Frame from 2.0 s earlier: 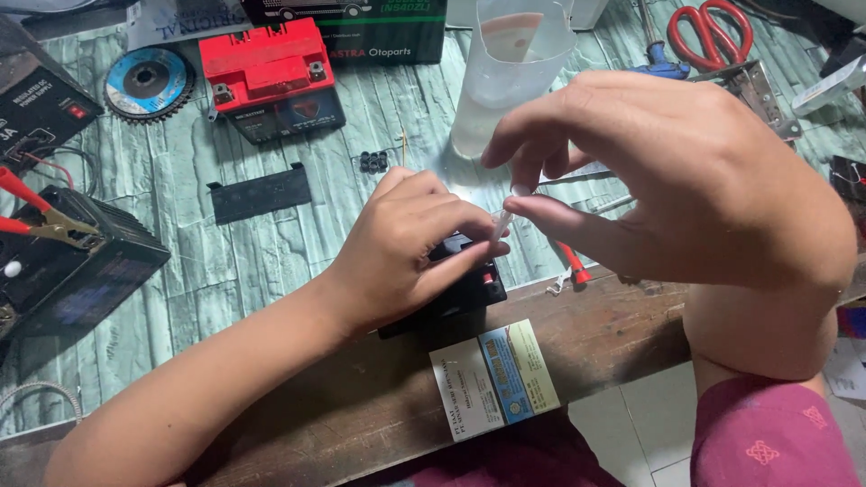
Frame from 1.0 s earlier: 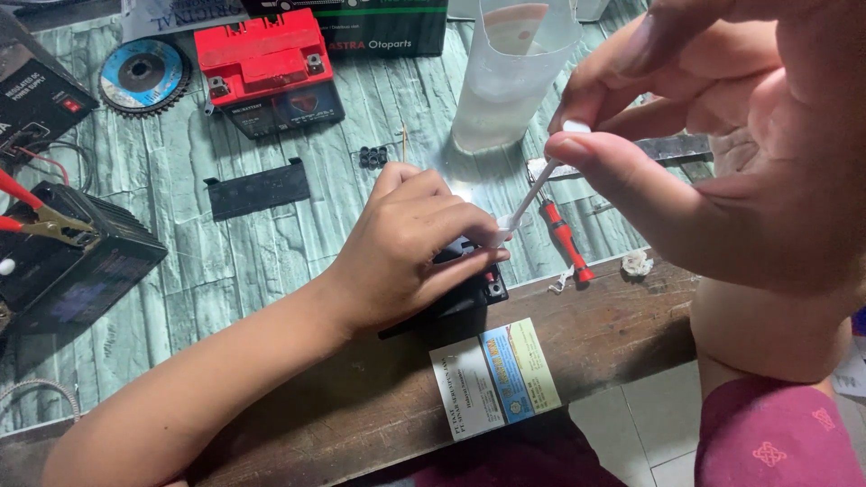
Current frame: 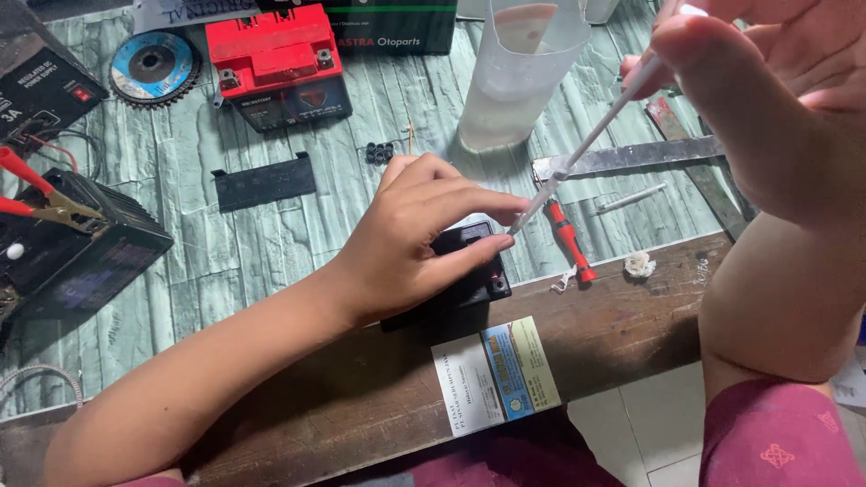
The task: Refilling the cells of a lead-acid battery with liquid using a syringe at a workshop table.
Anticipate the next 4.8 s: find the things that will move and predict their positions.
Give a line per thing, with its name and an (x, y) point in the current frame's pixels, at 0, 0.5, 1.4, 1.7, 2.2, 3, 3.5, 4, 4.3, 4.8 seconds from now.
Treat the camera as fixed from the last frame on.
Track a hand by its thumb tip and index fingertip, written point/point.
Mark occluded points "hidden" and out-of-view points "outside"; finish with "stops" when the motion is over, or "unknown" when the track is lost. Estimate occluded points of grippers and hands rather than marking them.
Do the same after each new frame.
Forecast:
thin plastic syringe with white plunger: (568, 162) (587, 208) outside outside outside outside outside outside outside (568, 205)
left hand: (507, 245)/(521, 212) (499, 241)/(519, 220) (428, 149)/(442, 152) (440, 161)/(448, 168) (441, 163)/(449, 171) (443, 167)/(448, 173) (443, 166)/(450, 173) (445, 168)/(452, 169) (444, 166)/(451, 173) (449, 188)/(463, 185)
right hand: (668, 18)/(657, 31) (786, 72)/(551, 186) outside outside outside outside outside outside outside (597, 210)/(612, 152)

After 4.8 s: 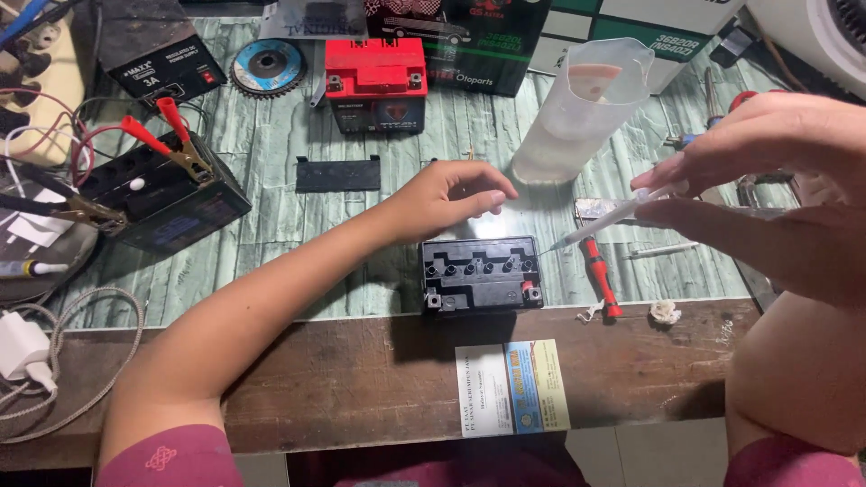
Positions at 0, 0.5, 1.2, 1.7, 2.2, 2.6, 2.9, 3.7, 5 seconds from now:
thin plastic syringe with white plunger: (612, 216) (569, 218) (555, 216) (536, 233) (535, 236) (535, 238) (536, 238) (537, 231) (582, 208)
left hand: (503, 199)/(515, 201) (533, 259)/(547, 243) (530, 248)/(537, 243) (515, 259)/(517, 264) (513, 264)/(515, 264) (510, 265)/(512, 262) (513, 265)/(515, 263) (512, 268)/(509, 263) (519, 268)/(526, 257)
right hand: (635, 225)/(656, 176) (567, 213)/(593, 184) (554, 207)/(577, 190) (541, 238)/(553, 208) (537, 239)/(555, 218) (537, 244)/(560, 223) (547, 240)/(560, 219) (559, 203)/(586, 158) (681, 130)/(669, 150)

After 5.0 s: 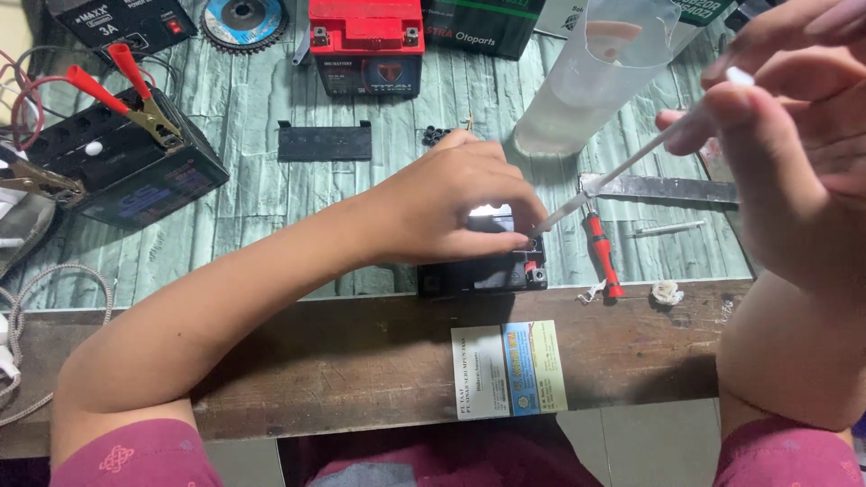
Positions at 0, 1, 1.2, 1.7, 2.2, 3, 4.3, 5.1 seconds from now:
thin plastic syringe with white plunger: (602, 183) (664, 193) (757, 122) (722, 8) (723, 6) (717, 13) (761, 73) (805, 102)
translucent cut-open plastic bottle: (593, 74) (593, 74) (593, 74) (593, 74) (593, 74) (593, 74) (616, 53) (631, 115)
left hand: (526, 247)/(535, 236) (547, 240)/(562, 227) (539, 180)/(561, 122) (491, 142)/(513, 170) (491, 148)/(511, 174) (492, 151)/(510, 176) (610, 135)/(596, 19) (613, 149)/(621, 84)
right hand: (727, 92)/(706, 117) (849, 117)/(635, 197) outside/(748, 109) outside outside outside/(840, 1) (810, 86)/(796, 58) (862, 130)/(852, 112)

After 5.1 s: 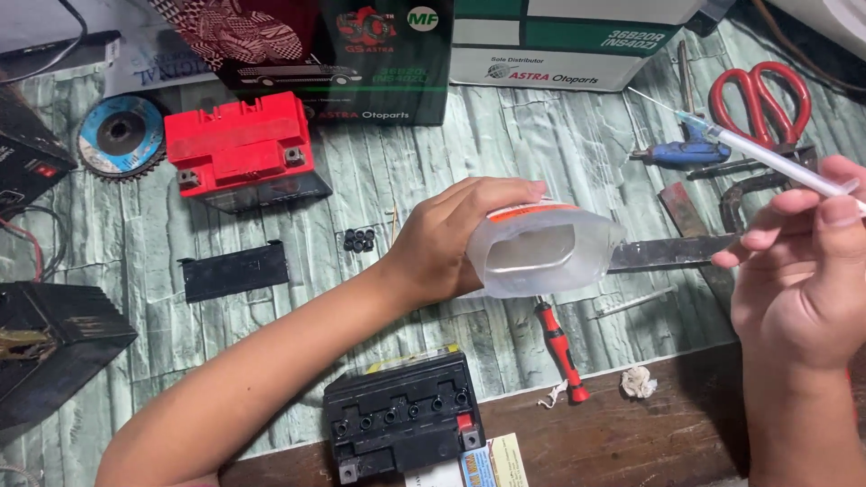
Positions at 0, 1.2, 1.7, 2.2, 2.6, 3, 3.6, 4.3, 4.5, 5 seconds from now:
thin plastic syringe with white plunger: (771, 160) (734, 181) (755, 161) (774, 156) outside (456, 480) (431, 426) (399, 470) (407, 466) (401, 472)
translucent cut-open plastic bottle: (541, 250) (544, 248) (524, 169) (508, 184) stops
left hand: (536, 268)/(532, 196) (539, 267)/(532, 193) (532, 243)/(506, 139) (456, 273)/(411, 149) (311, 441)/(370, 373) outside/(353, 456) (403, 483)/(370, 442) outside/(373, 446) stops
right hand: (841, 204)/(830, 168) (796, 220)/(789, 186) (813, 203)/(810, 172) (806, 185)/(806, 167) outside (468, 451)/(469, 441) (436, 390)/(444, 398) (402, 448)/(401, 444) (410, 444)/(412, 442) (403, 453)/(402, 450)

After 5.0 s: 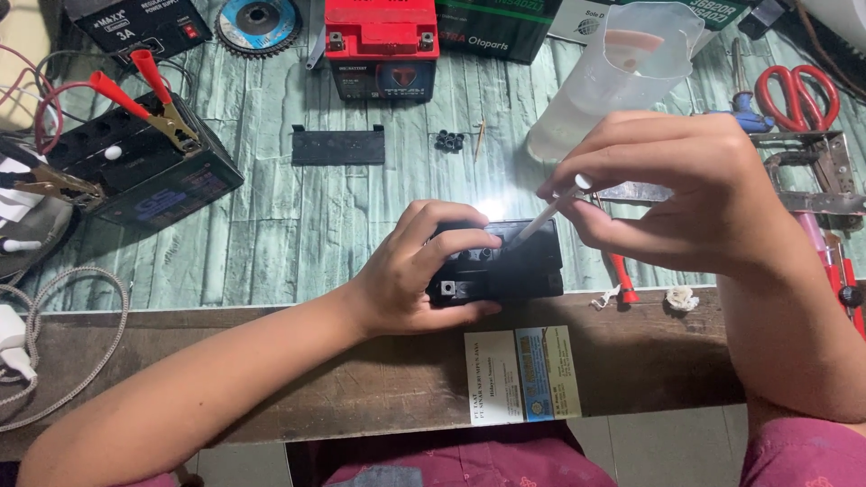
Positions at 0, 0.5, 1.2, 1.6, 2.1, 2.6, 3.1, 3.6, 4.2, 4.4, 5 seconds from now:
thin plastic syringe with white plunger: (547, 215) (537, 221) (533, 228) (536, 226) (549, 213) (549, 211) (550, 205) (564, 193) (573, 184) (577, 184) (643, 192)
left hand: (498, 305)/(492, 242) (499, 305)/(492, 242) (497, 252)/(508, 227) (517, 260)/(519, 237) (526, 246)/(530, 229) (523, 248)/(525, 234) (519, 251)/(519, 235) (521, 251)/(520, 237) (521, 250)/(520, 238) (521, 248)/(519, 235) (527, 258)/(531, 203)
right hand: (553, 197)/(554, 193) (544, 200)/(544, 198) (536, 214)/(540, 202) (558, 210)/(536, 187) (559, 196)/(565, 166) (551, 196)/(567, 162) (562, 178)/(613, 107) (585, 156)/(657, 74) (612, 117)/(659, 88) (624, 193)/(573, 109) (831, 63)/(608, 203)

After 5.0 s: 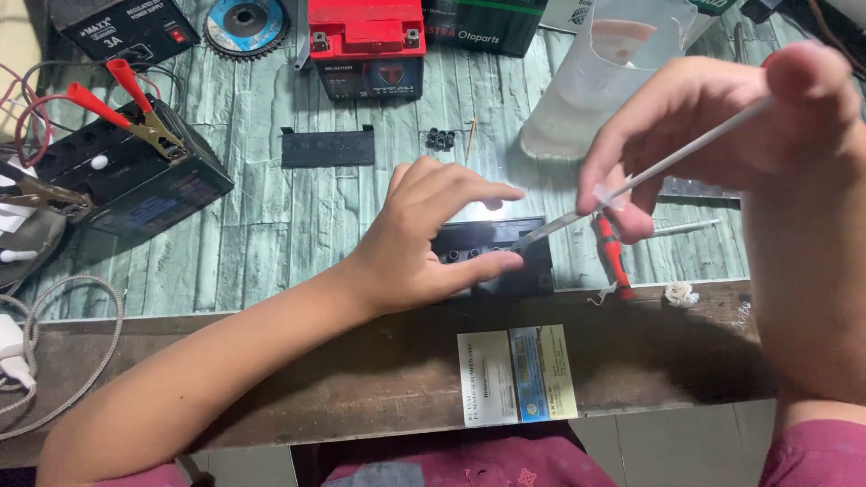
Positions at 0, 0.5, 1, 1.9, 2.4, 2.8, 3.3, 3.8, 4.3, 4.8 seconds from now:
thin plastic syringe with white plunger: (616, 193) (801, 53) (736, 10) (742, 14) (741, 13) (745, 13) (787, 19) (575, 171) (554, 186) (550, 208)
left hand: (511, 260)/(513, 204) (430, 199)/(484, 200) (435, 200)/(483, 203) (440, 211)/(481, 220) (443, 212)/(481, 220) (444, 212)/(482, 221) (440, 233)/(475, 209) (441, 241)/(476, 225) stops
right hand: (793, 57)/(588, 203) outside/(864, 26) outside outside/(845, 8) outside outside/(858, 14) (856, 13)/outside (593, 131)/(599, 116) (562, 154)/(573, 148) (560, 186)/(563, 171)

